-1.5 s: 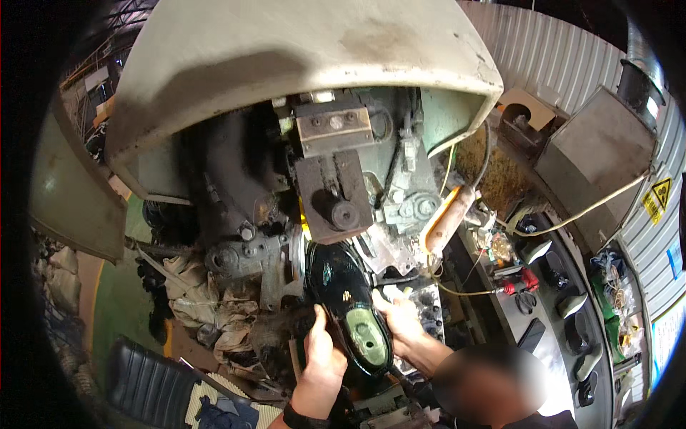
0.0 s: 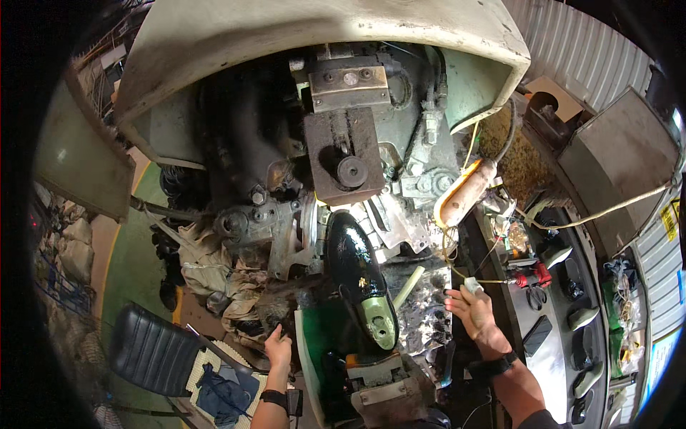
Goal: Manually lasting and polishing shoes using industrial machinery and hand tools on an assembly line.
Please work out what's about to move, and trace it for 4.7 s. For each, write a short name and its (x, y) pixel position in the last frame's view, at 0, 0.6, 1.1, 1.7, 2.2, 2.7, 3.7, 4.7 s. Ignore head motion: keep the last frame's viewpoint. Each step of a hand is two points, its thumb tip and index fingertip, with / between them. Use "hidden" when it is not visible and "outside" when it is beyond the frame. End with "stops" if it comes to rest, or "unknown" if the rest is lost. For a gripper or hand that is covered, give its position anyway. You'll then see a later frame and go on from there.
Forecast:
glossy black shoe on green last: (334, 381) (334, 381) (339, 403) (328, 411) (489, 420) (567, 421) (590, 407) (595, 401)
left hand: (283, 338)/(272, 325) (305, 345)/(301, 335) (354, 377)/(349, 361) (296, 411)/(272, 372) outside/(523, 394) (585, 401)/(589, 374) (613, 374)/(612, 361) (616, 372)/(619, 357)
right hand: (464, 287)/(461, 287) (497, 304)/(492, 303) (479, 310)/(473, 310) outside/(391, 403) (513, 421)/(487, 414) outside outside outside/(581, 426)

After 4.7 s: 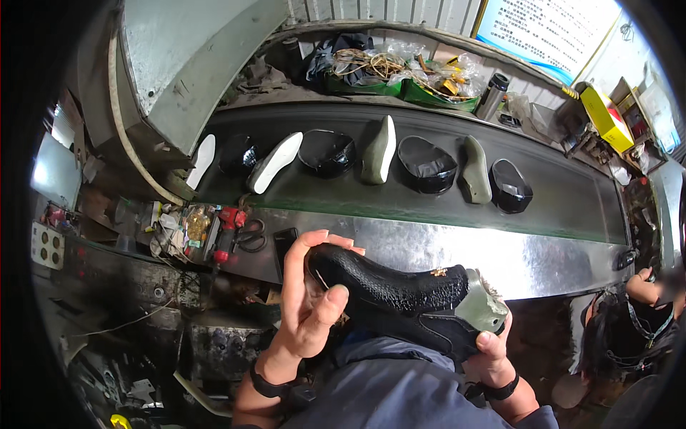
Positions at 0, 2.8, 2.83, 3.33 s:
glossy black shoe on green last: (402, 301) (423, 326) (424, 326) (405, 309)
left hand: (333, 280)/(326, 229) (405, 292)/(374, 262) (412, 297)/(379, 263) (296, 250)/(345, 235)
right hand: (481, 335)/(468, 287) (445, 377)/(446, 367) (444, 376)/(446, 367) (433, 375)/(433, 372)

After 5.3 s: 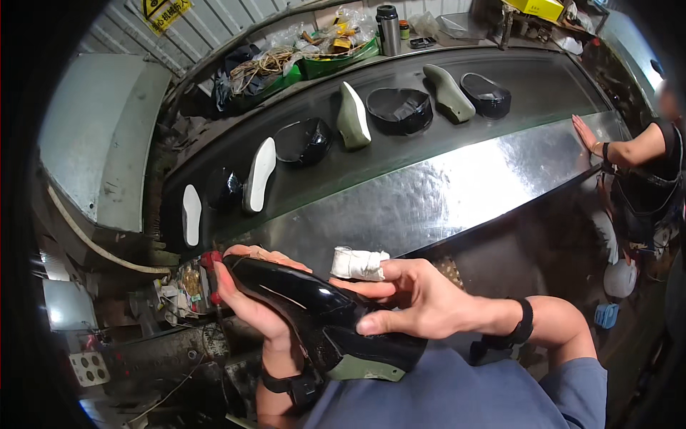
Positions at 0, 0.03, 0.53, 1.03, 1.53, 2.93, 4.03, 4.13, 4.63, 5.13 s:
glossy black shoe on green last: (327, 319) (326, 318) (328, 320) (331, 322) (337, 322) (348, 321) (357, 310) (357, 311) (359, 308) (363, 309)
left hand: (213, 266)/(249, 252) (213, 267)/(250, 252) (217, 272)/(251, 255) (215, 277)/(255, 259) (220, 275)/(256, 258) (225, 269)/(259, 252) (244, 245)/(281, 237) (245, 243)/(283, 235) (246, 240)/(283, 232) (243, 238)/(283, 230)
right hand: (360, 331)/(343, 300) (356, 327)/(343, 297) (351, 325)/(343, 287) (354, 323)/(356, 301) (357, 315)/(352, 293) (376, 318)/(348, 294) (396, 323)/(370, 295) (387, 320)/(372, 293) (401, 325)/(375, 295) (411, 318)/(377, 288)

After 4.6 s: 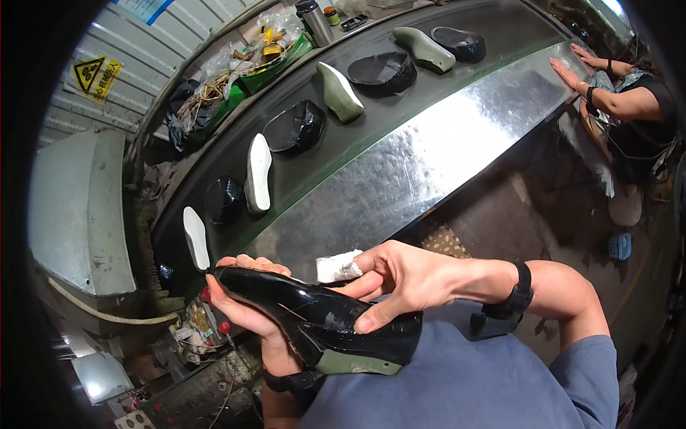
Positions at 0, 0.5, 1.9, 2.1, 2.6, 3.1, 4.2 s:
right hand: (359, 330)/(332, 303) (371, 321)/(334, 294) (352, 327)/(350, 289) (343, 322)/(343, 271) (340, 316)/(339, 265) (343, 311)/(341, 271) (390, 386)/(355, 306)

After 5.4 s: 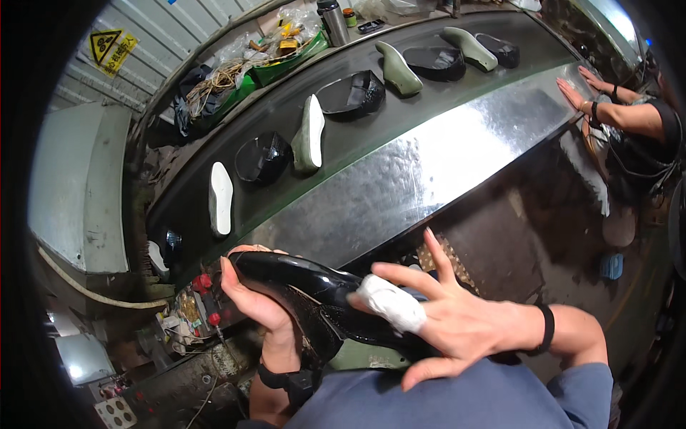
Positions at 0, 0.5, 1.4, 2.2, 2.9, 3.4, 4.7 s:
glossy black shoe on green last: (326, 307) (324, 305) (327, 316) (327, 314) (326, 266) (342, 257) (343, 283)
left hand: (218, 262)/(247, 251) (221, 261)/(250, 252) (212, 262)/(242, 256) (205, 268)/(243, 255) (203, 221)/(224, 197) (315, 270)/(300, 211) unknown
right hand: (397, 379)/(363, 291) (396, 377)/(360, 289) (382, 274)/(388, 218) (338, 315)/(336, 281) (408, 288)/(387, 234) (394, 304)/(404, 238) (370, 319)/(380, 300)

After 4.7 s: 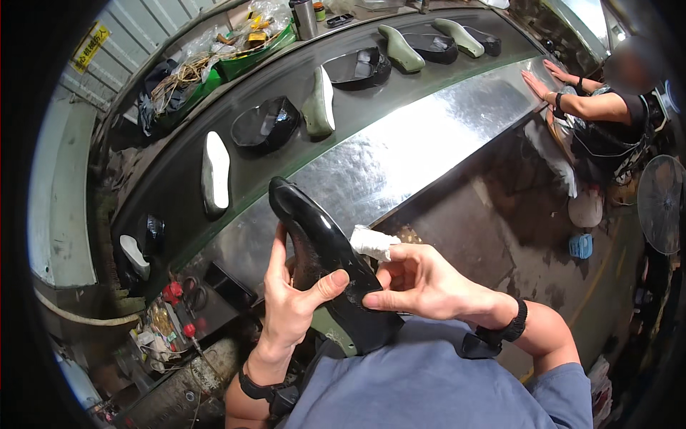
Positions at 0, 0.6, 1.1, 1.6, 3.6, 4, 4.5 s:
glossy black shoe on green last: (336, 270) (335, 264) (333, 260) (324, 252) (321, 246) (319, 239) (321, 240)
right hand: (369, 306)/(376, 285) (376, 291)/(383, 272) (362, 288)/(361, 267) (348, 274)/(349, 244) (331, 245)/(349, 223) (333, 252)/(342, 217) (333, 245)/(344, 204)

